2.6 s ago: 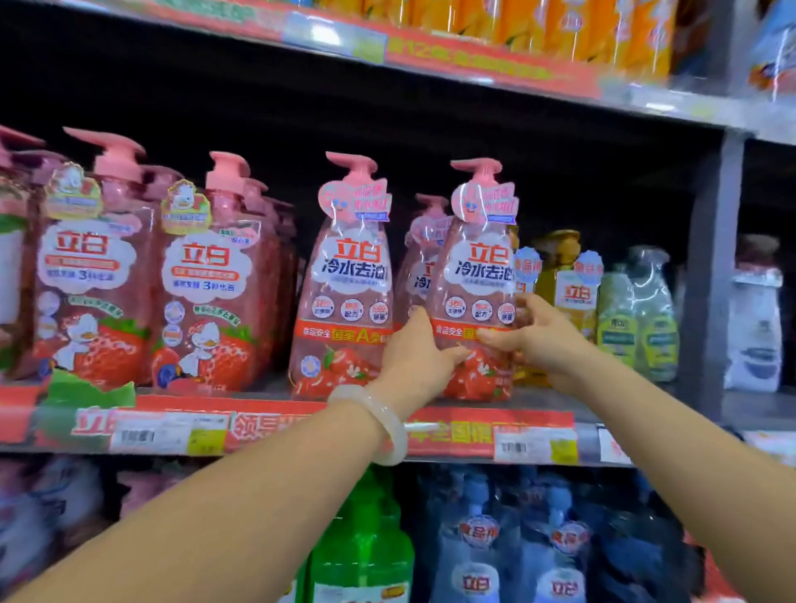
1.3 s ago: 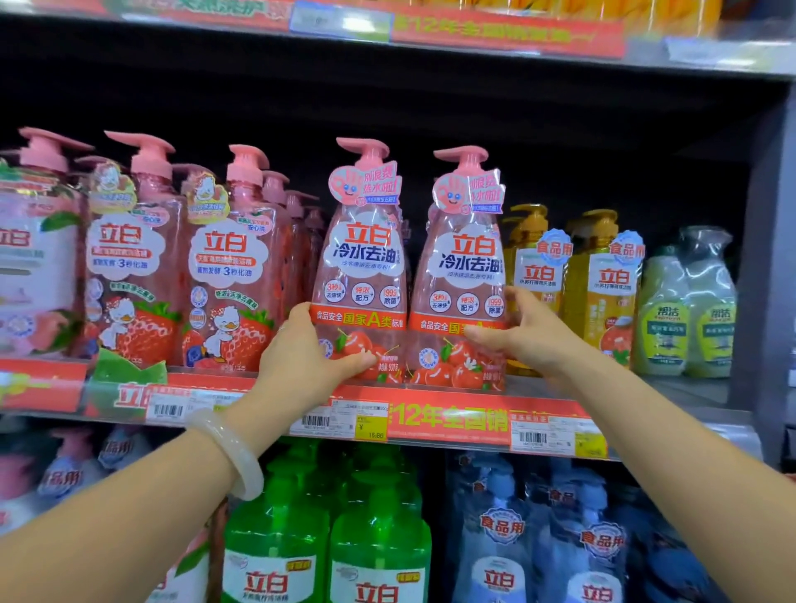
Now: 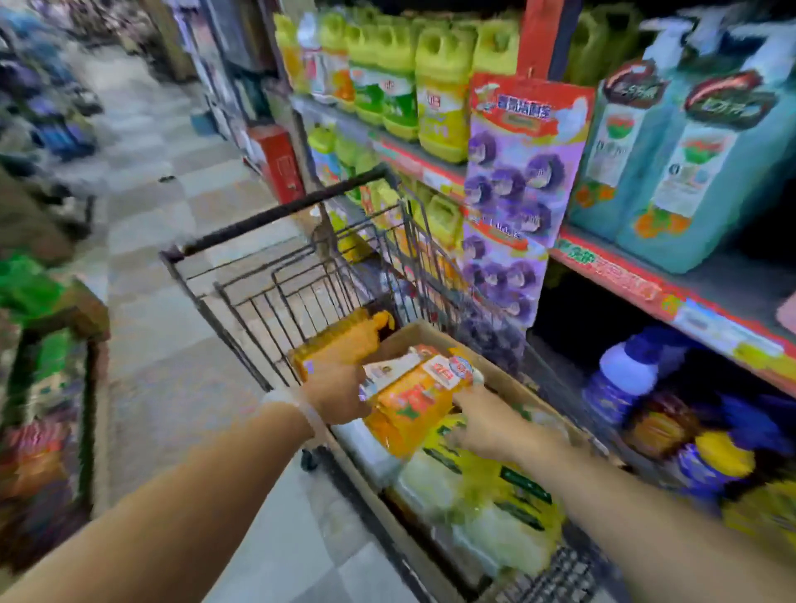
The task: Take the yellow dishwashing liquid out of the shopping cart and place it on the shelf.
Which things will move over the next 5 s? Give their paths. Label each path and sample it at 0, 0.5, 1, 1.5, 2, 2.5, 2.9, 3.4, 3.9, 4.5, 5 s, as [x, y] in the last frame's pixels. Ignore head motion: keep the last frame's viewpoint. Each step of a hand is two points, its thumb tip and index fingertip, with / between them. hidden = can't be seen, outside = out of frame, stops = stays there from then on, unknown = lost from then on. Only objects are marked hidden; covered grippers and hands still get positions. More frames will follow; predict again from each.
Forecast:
yellow dish soap pump bottle: [417, 400] [412, 393] [424, 326] outside hidden hidden hidden hidden hidden hidden hidden
left hand: [371, 403]/[362, 376] [422, 389]/[399, 393] [427, 360]/[425, 339] outside unknown
right hand: [441, 437]/[439, 406] [421, 378]/[436, 398] [423, 335]/[438, 329] outside unknown

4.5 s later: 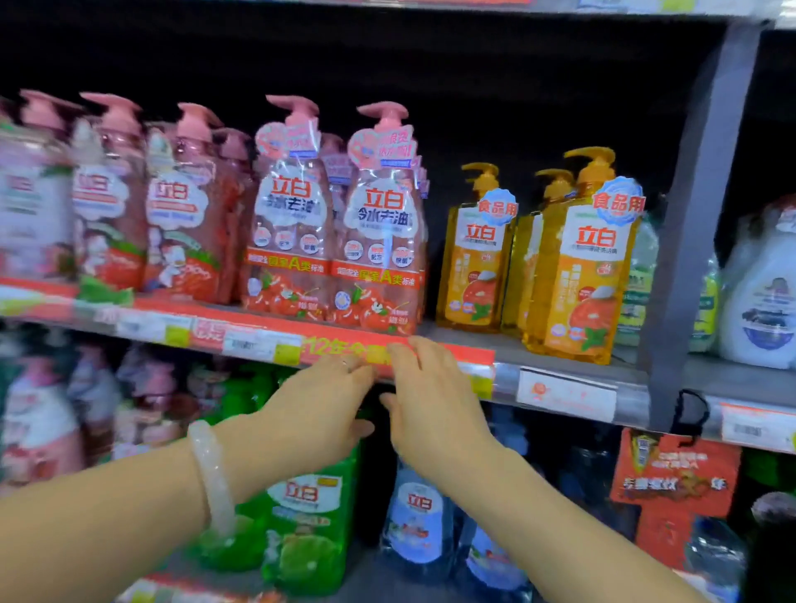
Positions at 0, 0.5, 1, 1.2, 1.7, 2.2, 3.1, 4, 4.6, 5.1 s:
yellow dish soap pump bottle: outside outside outside outside outside outside outside [282, 323] [503, 221] [489, 258]
left hand: [380, 419]/[385, 367] outside unknown
right hand: [386, 398]/[386, 347] outside outside outside outside outside outside [158, 364]/[310, 298] [499, 234]/[533, 215] [485, 279]/[517, 266]

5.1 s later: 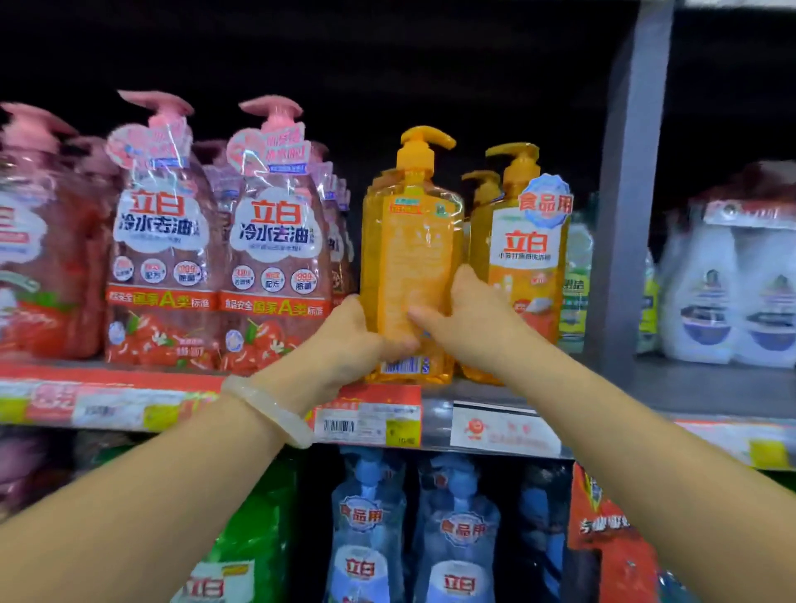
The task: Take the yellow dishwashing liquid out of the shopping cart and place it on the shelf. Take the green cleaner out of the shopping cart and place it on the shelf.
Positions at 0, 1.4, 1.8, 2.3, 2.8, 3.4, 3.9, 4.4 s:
yellow dish soap pump bottle: [520, 267] [520, 267] [520, 267] [515, 278] [520, 274] [517, 288] stops
left hand: [416, 350]/[407, 315] [408, 353]/[362, 296] [418, 350]/[367, 319] [427, 351]/[385, 328] [429, 352]/[382, 327] [310, 416]/[300, 352] outside unknown
right hand: [405, 300]/[444, 281] [425, 305]/[447, 309] [462, 313]/[475, 304] [462, 332]/[570, 266] [466, 337]/[577, 265] [329, 420]/[334, 361] outside unknown

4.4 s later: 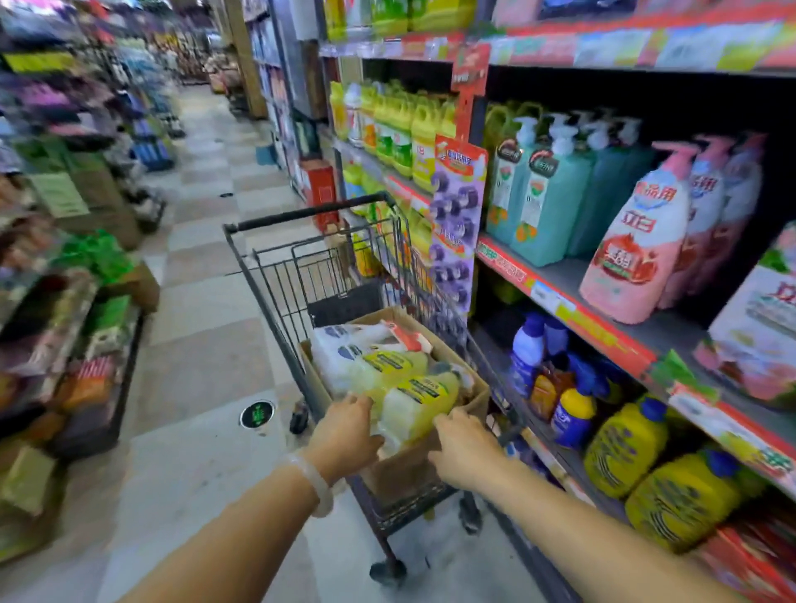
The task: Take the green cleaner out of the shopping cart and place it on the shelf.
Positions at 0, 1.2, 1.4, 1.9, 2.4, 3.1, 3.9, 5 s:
green spray cleaner twin pack: [400, 389] [399, 376] [406, 350] [703, 431] hidden hidden hidden hidden
left hand: [384, 432]/[370, 409] [385, 373]/[380, 364] [380, 352]/[386, 338] [619, 433]/[621, 377] unknown
right hand: [427, 449]/[439, 430] [407, 387]/[432, 396] [417, 368]/[453, 372] [741, 512]/outside unknown

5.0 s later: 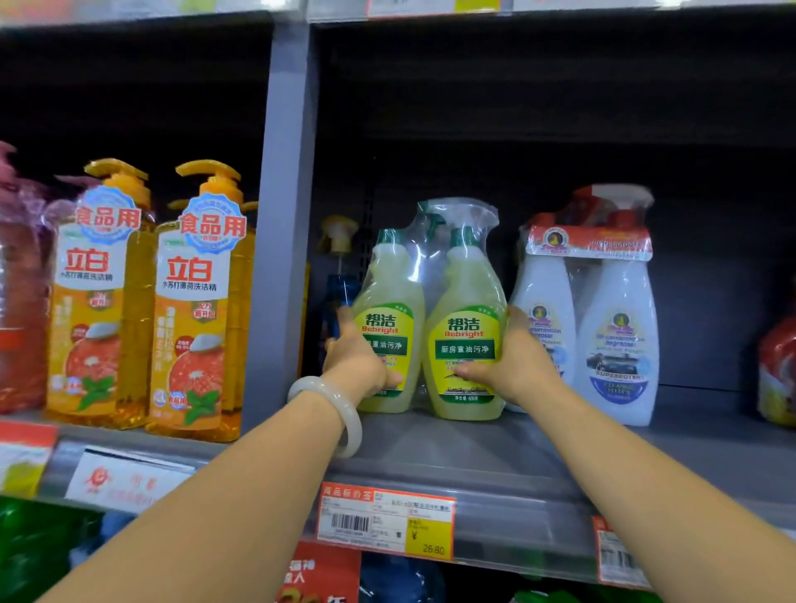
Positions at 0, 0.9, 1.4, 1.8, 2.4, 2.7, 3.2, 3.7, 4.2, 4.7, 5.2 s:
green spray cleaner twin pack: [425, 321] [381, 309] stops
green spray cleaner twin pack: hidden hidden hidden hidden outside outside outside outside outside hidden [383, 426]
left hand: [402, 373]/[345, 303] outside unknown
right hand: [450, 372]/[492, 319] outside unknown

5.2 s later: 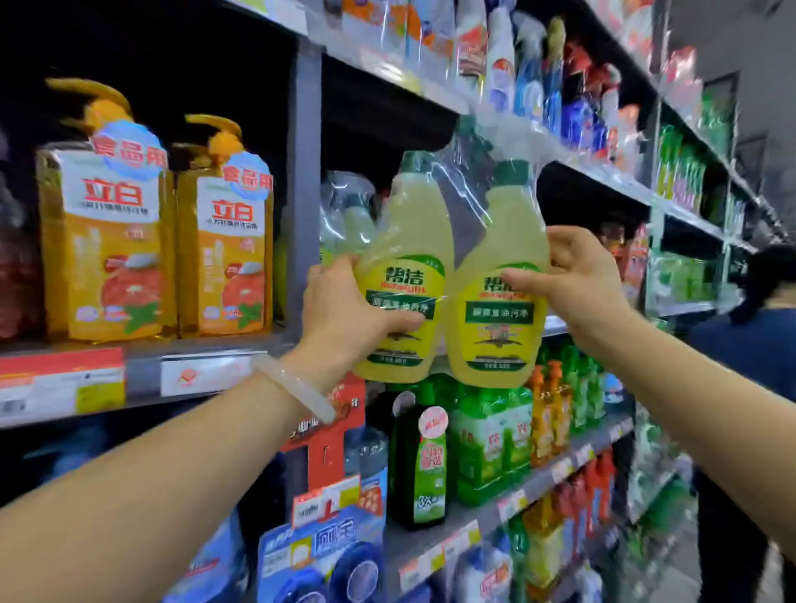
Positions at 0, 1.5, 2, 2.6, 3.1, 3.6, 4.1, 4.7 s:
green spray cleaner twin pack: [450, 276] [350, 259] [360, 258] hidden hidden hidden hidden hidden
left hand: [429, 319]/[370, 269] [341, 311]/[280, 253] [351, 298]/[321, 247] outside unknown
right hand: [498, 279]/[530, 239] [381, 297]/[387, 258] [387, 282]/[402, 244] [160, 590]/[134, 512] unknown

